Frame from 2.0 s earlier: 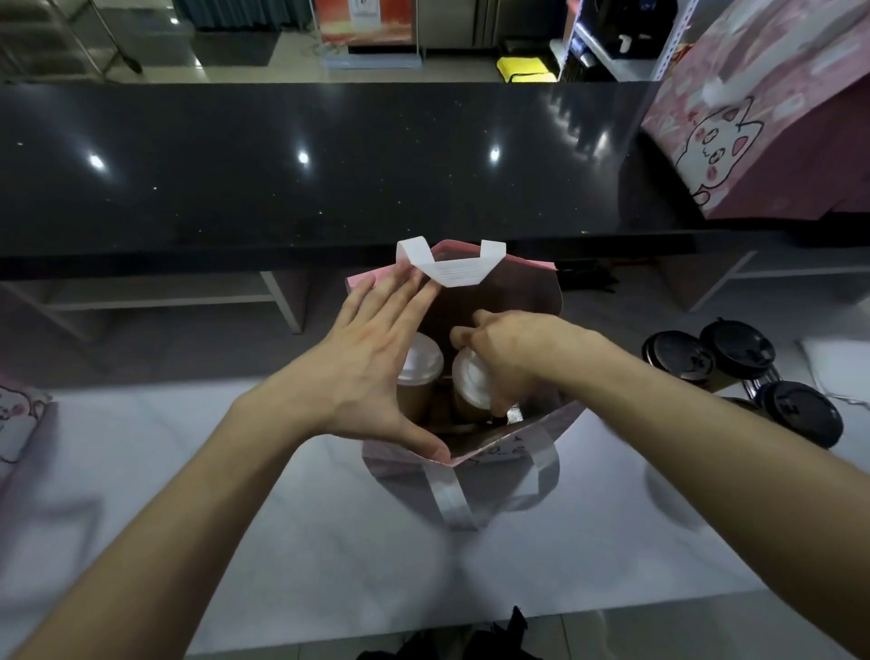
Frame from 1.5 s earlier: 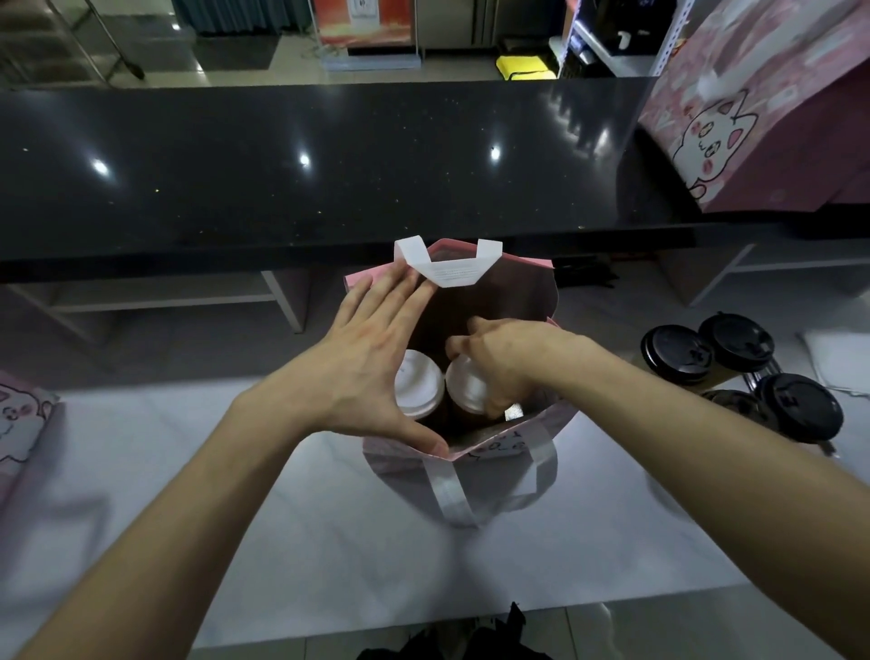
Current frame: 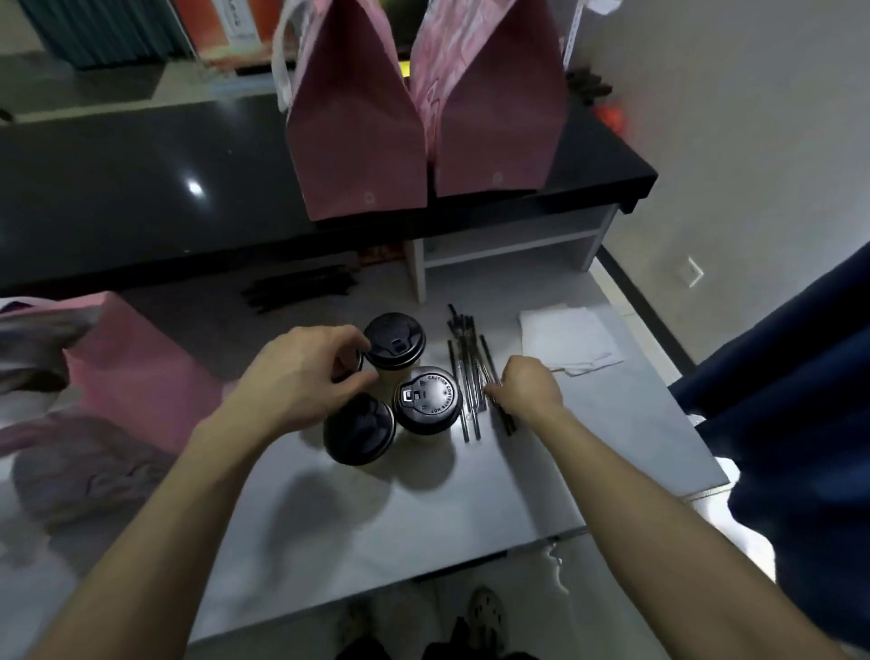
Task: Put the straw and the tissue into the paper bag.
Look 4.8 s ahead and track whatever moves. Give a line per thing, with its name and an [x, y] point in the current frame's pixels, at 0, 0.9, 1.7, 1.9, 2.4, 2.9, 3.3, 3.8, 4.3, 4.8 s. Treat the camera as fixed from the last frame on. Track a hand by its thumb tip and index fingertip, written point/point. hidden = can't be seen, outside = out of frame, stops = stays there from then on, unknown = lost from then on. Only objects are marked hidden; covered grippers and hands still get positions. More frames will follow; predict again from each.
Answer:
pair of wrapped black straws: [496, 381] [544, 330] [531, 331] [492, 323] [524, 295] [499, 278] [511, 253] [483, 258] [552, 281] [567, 278]
white tissue: [567, 337] [567, 337] [567, 337] [541, 335] [545, 334] [525, 322] [538, 300] [535, 295] [549, 287] [538, 283]
left hand: [382, 369]/[371, 348] [508, 308]/[517, 328] [532, 353]/[522, 342] [495, 353]/[500, 345] [544, 328]/[537, 303] [515, 310]/[516, 302] [533, 292]/[533, 282] [484, 273]/[484, 289] [545, 307]/[532, 305] [553, 315]/[546, 308]
right hand: [490, 387]/[511, 393] [545, 344]/[551, 353] [539, 330]/[539, 343] [556, 348]/[550, 341] [560, 315]/[560, 321] [562, 323]/[559, 326] [566, 265]/[552, 291] [575, 278]/[565, 299] [559, 283]/[561, 302] [560, 284]/[563, 303]

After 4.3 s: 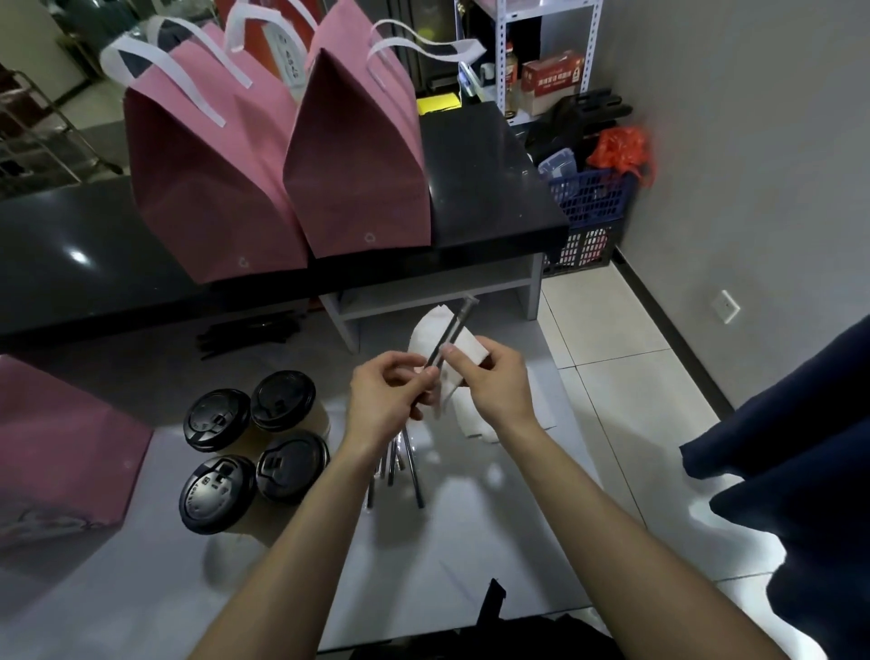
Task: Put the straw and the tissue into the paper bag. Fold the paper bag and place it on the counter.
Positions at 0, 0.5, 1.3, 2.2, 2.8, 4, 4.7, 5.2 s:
pink cat-print bag: [61, 452] [61, 452] [61, 452] [93, 461] [70, 455] [98, 441] [111, 437] [119, 432]
pair of wrapped black straws: [443, 343] [453, 341] [59, 340] outside hidden hidden hidden hidden
white tissue: [449, 347] [430, 345] [67, 375] outside outside hidden hidden hidden
left hand: [434, 371]/[424, 368] [440, 381]/[431, 374] outside outside outside outside outside outside
right hand: [446, 346]/[452, 366] [440, 350]/[449, 369] [88, 344]/[71, 328] outside outside outside outside/[38, 389] outside/[26, 381]

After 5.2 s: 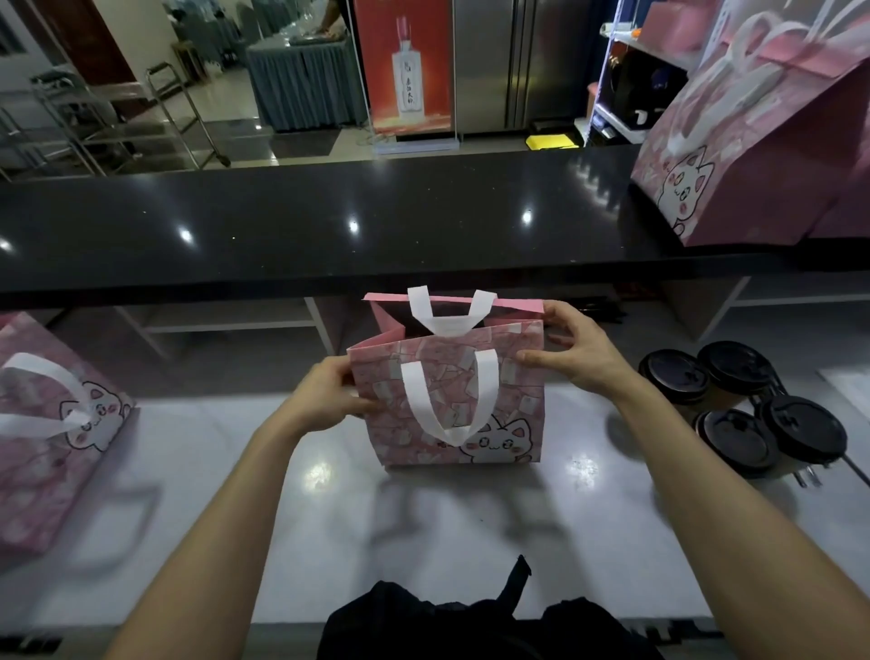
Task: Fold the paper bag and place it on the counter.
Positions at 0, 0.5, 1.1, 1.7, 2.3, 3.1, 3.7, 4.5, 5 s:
pink cat-print bag: [451, 385] [462, 379] [466, 377] [467, 375] [469, 381] [472, 386] [462, 385] [445, 405] [441, 404]
left hand: [383, 406]/[386, 370] [394, 392]/[386, 351] [402, 350]/[384, 313] [395, 336]/[390, 319] [409, 334]/[410, 318] [405, 334]/[406, 324] [388, 330]/[395, 319] [381, 347]/[363, 357] [393, 527]/[370, 425]
right hand: [515, 355]/[527, 312] [527, 358]/[528, 322] [530, 344]/[551, 309] [537, 333]/[535, 303] [527, 330]/[522, 322] [531, 333]/[525, 325] [543, 332]/[533, 327] [543, 341]/[524, 378] [473, 506]/[502, 407]

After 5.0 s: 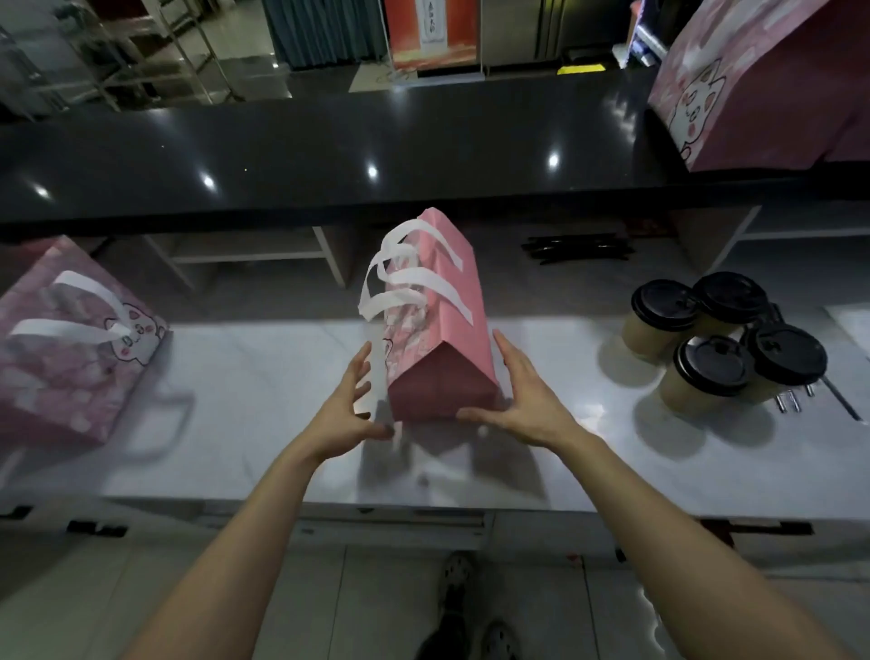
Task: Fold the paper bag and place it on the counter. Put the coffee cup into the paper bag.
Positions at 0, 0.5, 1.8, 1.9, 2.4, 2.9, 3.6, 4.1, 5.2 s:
pink cat-print bag: [435, 324] [439, 325] [601, 95] [607, 89] [630, 77] stops
pink cat-print bag: [75, 347] [75, 347] [75, 347] [75, 347] [75, 347] [75, 347] [75, 347] [104, 349] [345, 295]
left hand: [391, 432]/[372, 345] [421, 422]/[395, 329] [606, 171]/[547, 85] [605, 169]/[553, 82] [626, 152]/[568, 70] [554, 180]/[531, 114] [131, 370]/[132, 342] outside [179, 297]/[171, 256]
right hand: [459, 411]/[494, 330] [452, 416]/[489, 315] [644, 216]/[662, 158] [645, 248]/[651, 208] [643, 272]/[646, 238] [589, 271]/[590, 237] [211, 342]/[226, 310] outside/[20, 216] [318, 263]/[308, 247]

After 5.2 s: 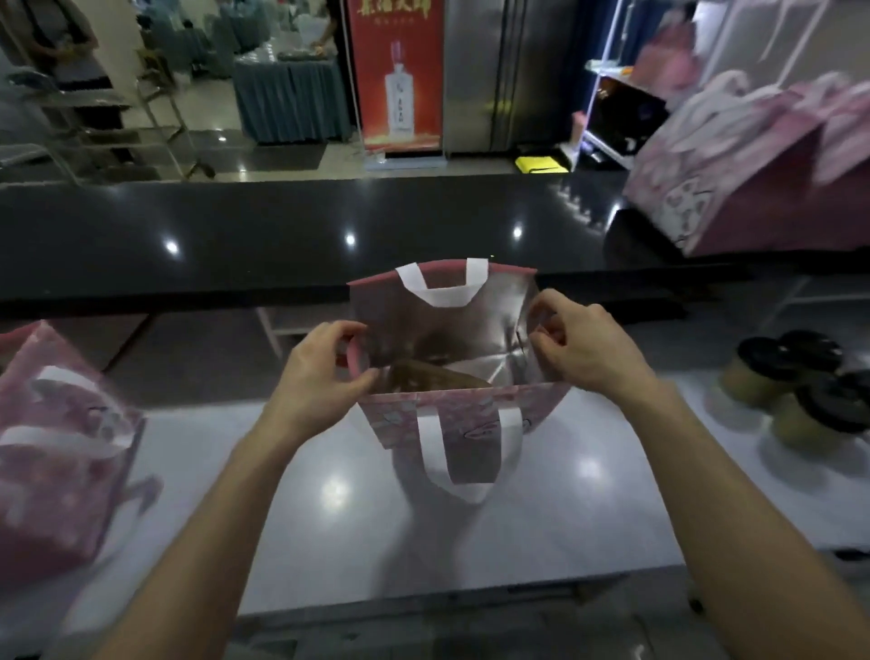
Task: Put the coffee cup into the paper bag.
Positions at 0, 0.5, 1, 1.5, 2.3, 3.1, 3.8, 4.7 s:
pink cat-print bag: [451, 361] [653, 353] [666, 356] [684, 358] [682, 343] [682, 344] [672, 351] [668, 350]
black-lidded coffee cup: [759, 370] [759, 370] [759, 366] [845, 255] [679, 359] [657, 381] [662, 369] hidden
left hand: [378, 371]/[366, 330] [592, 367]/[561, 320] [616, 375]/[579, 316] [655, 403]/[604, 317] [647, 394]/[614, 290] [653, 398]/[616, 289] [650, 389]/[610, 294] [761, 332]/[756, 292]
right hand: [535, 333]/[530, 319] [697, 330]/[690, 324] [754, 383]/[737, 331] [814, 259]/[831, 224] [686, 382]/[648, 335] [672, 396]/[624, 359] [677, 379]/[628, 342] [820, 425]/[795, 383]

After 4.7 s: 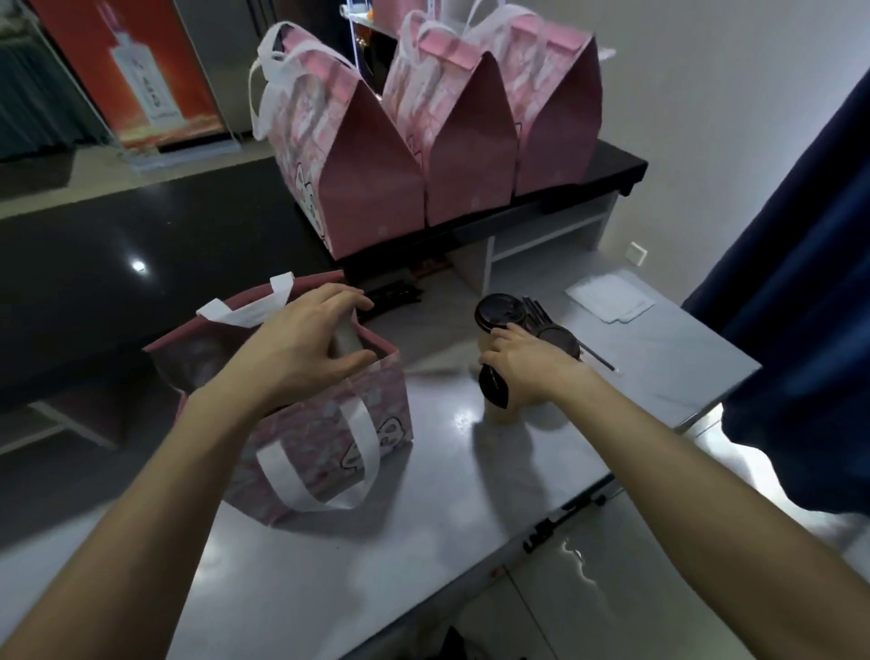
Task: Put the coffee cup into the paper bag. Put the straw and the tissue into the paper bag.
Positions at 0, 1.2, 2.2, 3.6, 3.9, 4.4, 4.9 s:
pink cat-print bag: [292, 401] [301, 391] [305, 389] [348, 373] stops
black-lidded coffee cup: [500, 389] [248, 401] [248, 436] hidden hidden hidden hidden
wrapped black straw: hidden hidden hidden [578, 342] [589, 334] [587, 296] [569, 292]
left hand: [378, 352]/[373, 300] [241, 468]/[175, 336] [244, 463]/[185, 334] [515, 293]/[497, 287] [548, 288]/[542, 283] [583, 286]/[588, 297] [570, 277]/[571, 279]
right hand: [502, 404]/[486, 359] [263, 428]/[222, 369] [277, 463]/[236, 411] [581, 352]/[599, 347] [597, 340]/[615, 341] [596, 306]/[607, 314] [567, 325]/[576, 332]

